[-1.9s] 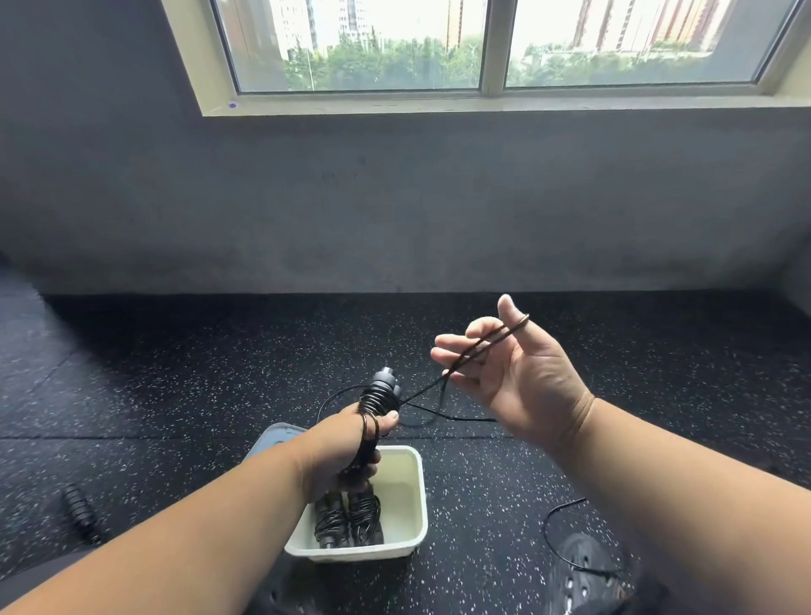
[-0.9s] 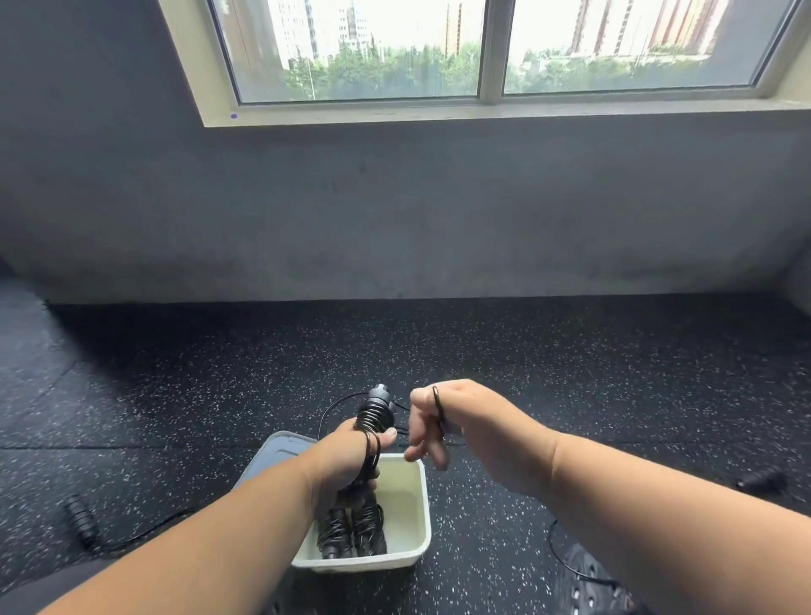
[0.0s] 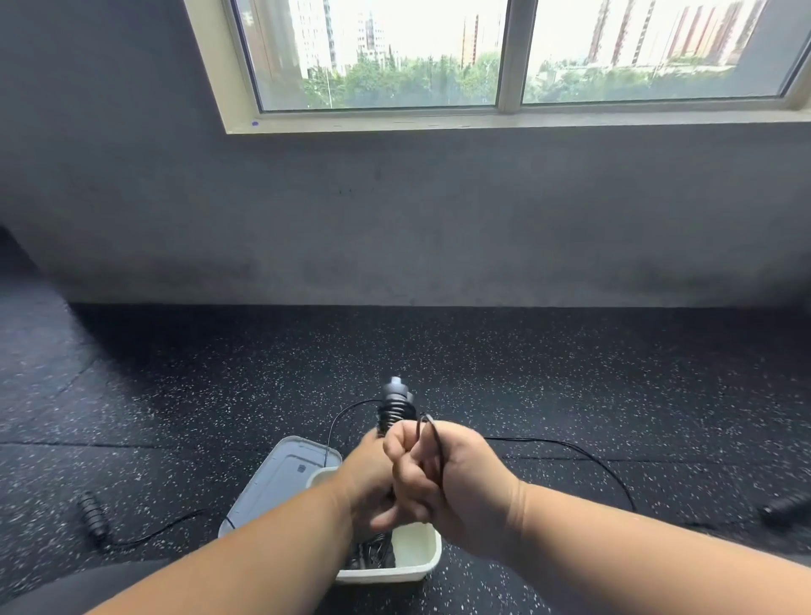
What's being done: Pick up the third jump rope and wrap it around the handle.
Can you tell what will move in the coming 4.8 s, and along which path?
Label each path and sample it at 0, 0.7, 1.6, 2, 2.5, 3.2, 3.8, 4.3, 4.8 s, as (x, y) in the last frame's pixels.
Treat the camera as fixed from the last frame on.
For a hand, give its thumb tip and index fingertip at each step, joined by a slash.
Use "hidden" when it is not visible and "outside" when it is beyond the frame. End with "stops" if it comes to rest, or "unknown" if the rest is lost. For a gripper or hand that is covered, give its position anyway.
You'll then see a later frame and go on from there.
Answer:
black jump rope: (395, 417) (367, 395) (353, 392) (359, 402) (366, 401) (370, 406) (372, 409) (377, 406) (376, 403)
left hand: (429, 473)/(425, 466) (399, 425)/(392, 411) (386, 420)/(367, 396) (396, 432)/(370, 401) (407, 446)/(368, 397) (401, 464)/(376, 413) (415, 471)/(390, 420) (421, 464)/(396, 416) (413, 453)/(397, 413)
right hand: (409, 451)/(388, 452) (441, 438)/(397, 443) (381, 455)/(386, 439) (397, 453)/(397, 436) (398, 450)/(390, 435) (399, 459)/(388, 438) (408, 467)/(388, 452) (410, 462)/(400, 450) (410, 463)/(398, 444)

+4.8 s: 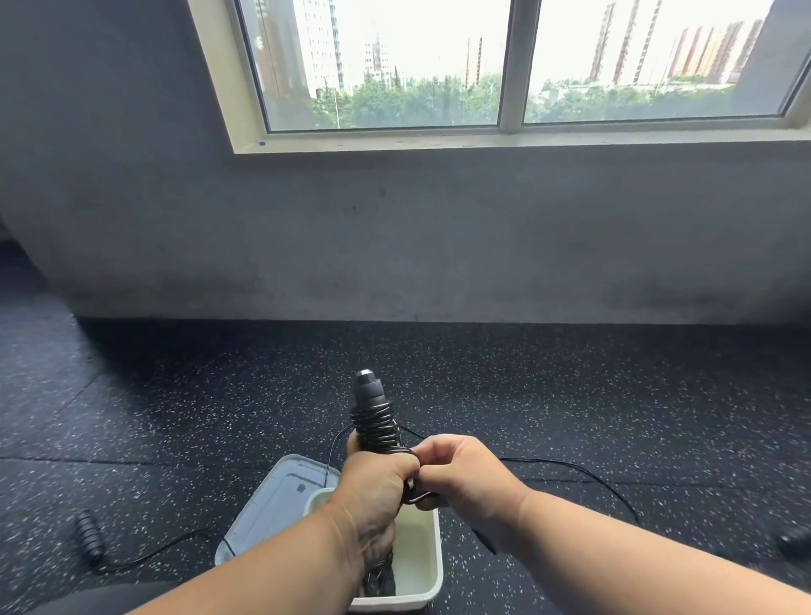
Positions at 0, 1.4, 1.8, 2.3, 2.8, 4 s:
black jump rope: (376, 426) (379, 403) (388, 403) (373, 398) stops
left hand: (413, 478)/(398, 436) (414, 448)/(407, 413) (419, 448)/(414, 414) (421, 421)/(405, 410) (417, 434)/(408, 414) (411, 428)/(406, 404)
right hand: (410, 489)/(399, 469) (399, 449)/(404, 436) (409, 450)/(417, 436) (406, 450)/(410, 437) (411, 452)/(419, 458) (400, 486)/(407, 470)

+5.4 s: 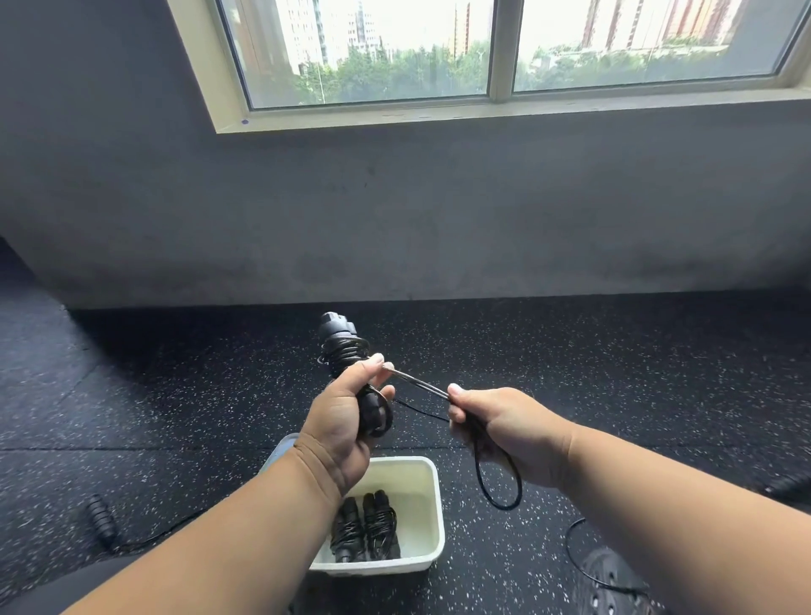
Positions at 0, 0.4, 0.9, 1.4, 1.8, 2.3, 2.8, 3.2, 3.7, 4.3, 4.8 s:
black jump rope: (350, 359) (341, 348) (354, 358) (337, 356) (376, 378) (372, 373) (369, 375) (364, 366) (362, 359) (366, 363) (370, 364)
left hand: (385, 359)/(383, 360) (374, 348)/(371, 336) (389, 353)/(368, 347) (372, 348)/(352, 344) (417, 374)/(411, 376) (419, 366)/(420, 381) (419, 369)/(415, 385) (406, 354)/(399, 367) (401, 351)/(394, 350) (406, 366)/(391, 360) (414, 371)/(396, 363)
right hand: (445, 387)/(457, 416) (445, 400)/(460, 420) (445, 373)/(427, 382) (450, 381)/(433, 389) (456, 359)/(443, 362) (434, 396)/(417, 409) (426, 377)/(413, 396) (428, 380)/(418, 401) (436, 356)/(422, 375) (450, 359)/(443, 374) (436, 367)/(423, 386)

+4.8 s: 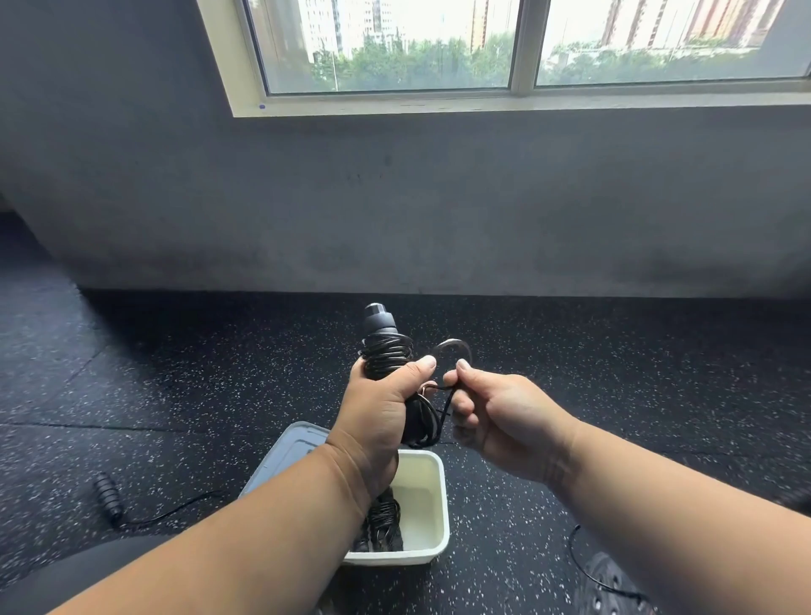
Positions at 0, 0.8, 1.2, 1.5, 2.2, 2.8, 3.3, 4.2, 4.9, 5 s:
black jump rope: (388, 358) (398, 367) (384, 367) (371, 362) (372, 366) (360, 367) (362, 360) (355, 366) (437, 389) (442, 393)
left hand: (433, 366)/(414, 357) (439, 395)/(441, 381) (425, 389)/(409, 370) (411, 376)/(394, 366) (408, 377)/(387, 365) (400, 367)/(389, 369) (396, 367)/(391, 375) (386, 365)/(354, 367) (458, 421)/(439, 361) (457, 425)/(446, 363)
right hand: (455, 364)/(441, 382) (447, 359)/(431, 377) (423, 439)/(404, 415) (417, 418)/(448, 371) (415, 409)/(425, 429) (399, 412)/(398, 419) (427, 388)/(447, 399) (451, 384)/(414, 373) (474, 343)/(461, 321) (466, 342)/(456, 322)

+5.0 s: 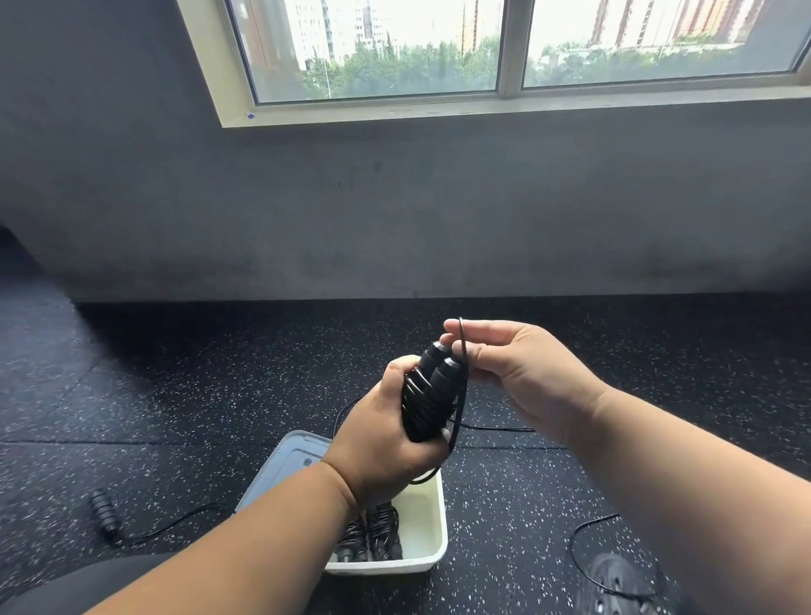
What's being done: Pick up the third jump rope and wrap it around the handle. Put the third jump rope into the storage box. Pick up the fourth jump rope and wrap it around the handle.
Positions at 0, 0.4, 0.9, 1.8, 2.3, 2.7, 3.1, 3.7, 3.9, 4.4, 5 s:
black jump rope: (428, 401) (440, 411) (448, 410) (419, 428) (397, 474) (393, 505) (412, 514) stops
black jump rope: (497, 429) (497, 429) (497, 429) (497, 429) (497, 429) (497, 429) (497, 429) (497, 429) (497, 429) (459, 370) (422, 337)
left hand: (445, 433)/(433, 370) (453, 446)/(448, 387) (460, 441)/(442, 348) (438, 457)/(429, 400) (400, 492)/(394, 464) (395, 519)/(391, 511) (407, 516)/(402, 506) (407, 492)/(409, 486) (402, 480)/(406, 476) (405, 470)/(405, 470) (472, 398)/(432, 357)
right hand: (451, 349)/(441, 329) (453, 365)/(449, 359) (465, 398)/(461, 408) (425, 414)/(414, 426) (437, 427)/(441, 438) (497, 456)/(496, 466) (514, 473)/(516, 482) (512, 460)/(516, 446) (503, 447)/(498, 425) (485, 453)/(492, 454) (424, 349)/(428, 353)

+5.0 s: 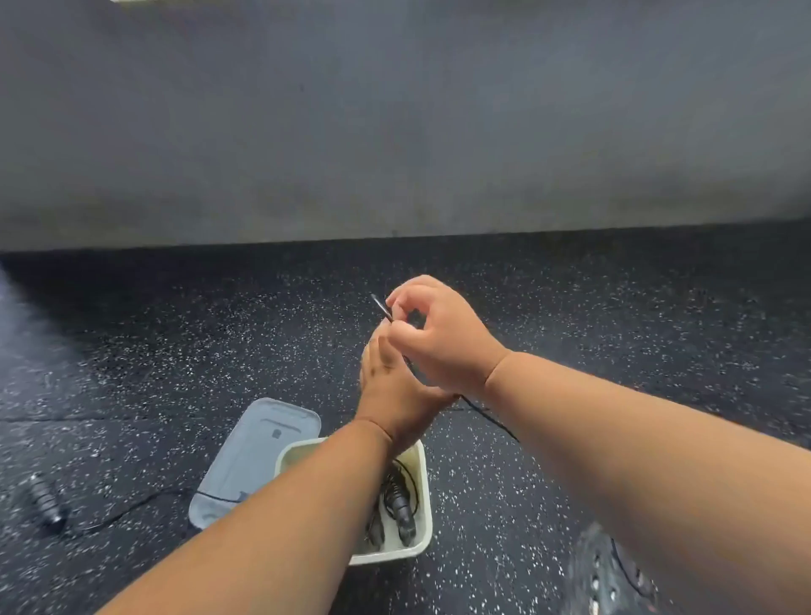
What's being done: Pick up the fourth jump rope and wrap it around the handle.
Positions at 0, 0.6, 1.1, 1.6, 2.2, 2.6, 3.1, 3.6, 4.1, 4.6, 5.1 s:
black jump rope: (390, 317) (400, 287) (542, 268) (487, 286) (385, 346) (468, 379) (403, 414) (426, 453) (439, 471) (448, 471) (464, 500)
left hand: (460, 382)/(409, 328) (427, 284)/(462, 330) (401, 243)/(427, 269) (565, 438)/(540, 392) (295, 179)/(318, 253) (492, 446)/(498, 404) (385, 304)/(402, 384) (211, 192)/(262, 249) (479, 448)/(500, 443) (486, 504)/(502, 478) (482, 554)/(514, 553)
right hand: (395, 331)/(401, 335) (477, 86)/(443, 97) (533, 271)/(572, 352) (572, 116)/(569, 189) (367, 465)/(359, 511) (490, 197)/(506, 296) (434, 303)/(385, 343) (385, 465)/(422, 511) (431, 276)/(440, 364) (524, 240)/(450, 246) (555, 219)/(473, 222)

